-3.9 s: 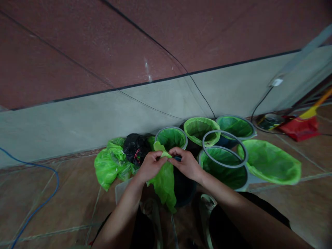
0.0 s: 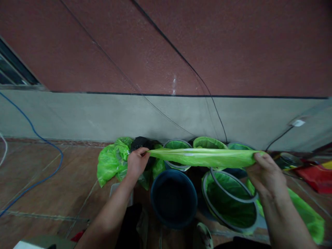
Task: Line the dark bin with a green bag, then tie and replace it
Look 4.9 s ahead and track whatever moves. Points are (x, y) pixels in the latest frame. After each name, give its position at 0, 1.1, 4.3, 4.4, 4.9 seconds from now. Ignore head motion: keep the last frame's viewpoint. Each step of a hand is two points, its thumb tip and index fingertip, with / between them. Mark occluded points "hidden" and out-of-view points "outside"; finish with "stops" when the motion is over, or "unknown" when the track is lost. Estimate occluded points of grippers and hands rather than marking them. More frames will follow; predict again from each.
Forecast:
green plastic bin bag: (203, 158) (218, 188) (237, 221) (236, 220) (239, 223)
left hand: (149, 153)/(150, 152) (171, 164)/(176, 174) unknown
right hand: (253, 154)/(255, 155) (162, 222)/(164, 224) outside outside (165, 211)/(162, 211)

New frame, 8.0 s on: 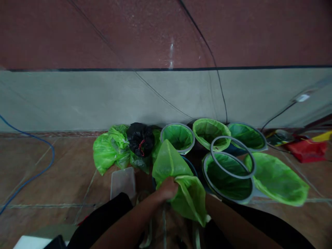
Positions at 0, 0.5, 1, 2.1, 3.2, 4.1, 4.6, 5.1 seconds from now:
green plastic bin bag: hidden (179, 187) (177, 196) (181, 192) (179, 184) (178, 179) (177, 181) (168, 180)

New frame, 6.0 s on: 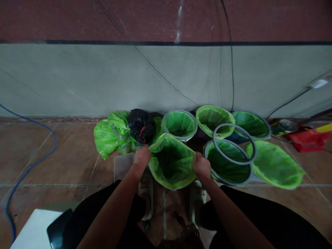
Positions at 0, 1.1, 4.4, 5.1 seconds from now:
left hand: (147, 152)/(146, 152) (154, 140)/(156, 140) (149, 176)/(148, 175) (178, 172)/(180, 174)
right hand: (194, 157)/(194, 157) (180, 141)/(179, 145) (182, 178)/(184, 179) (186, 172)/(185, 173)

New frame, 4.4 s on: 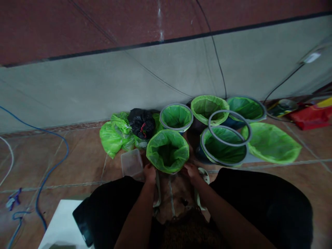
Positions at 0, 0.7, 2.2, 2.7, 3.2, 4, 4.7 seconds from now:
left hand: (152, 165)/(151, 165) (179, 160)/(180, 161) (178, 152)/(176, 148) unknown
right hand: (183, 164)/(184, 165) (185, 159)/(184, 160) (184, 146)/(187, 142) (180, 136)/(179, 137) (179, 137)/(181, 134) (178, 137)/(177, 138) (188, 147)/(192, 146)

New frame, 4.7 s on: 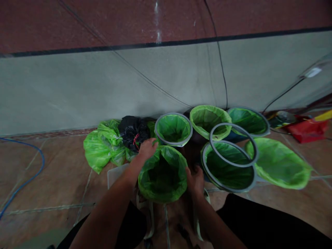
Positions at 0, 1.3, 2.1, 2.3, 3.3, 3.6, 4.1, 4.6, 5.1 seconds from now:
left hand: (157, 143)/(156, 141) (147, 166)/(145, 157) (157, 142)/(155, 142) (160, 144)/(159, 147) unknown
right hand: (188, 167)/(192, 164) (181, 158)/(181, 158) (179, 148)/(177, 151) (174, 148)/(172, 150) (173, 147)/(174, 145) (170, 146)/(169, 144) (173, 151)/(171, 149) (183, 171)/(184, 170) (171, 148)/(170, 149)

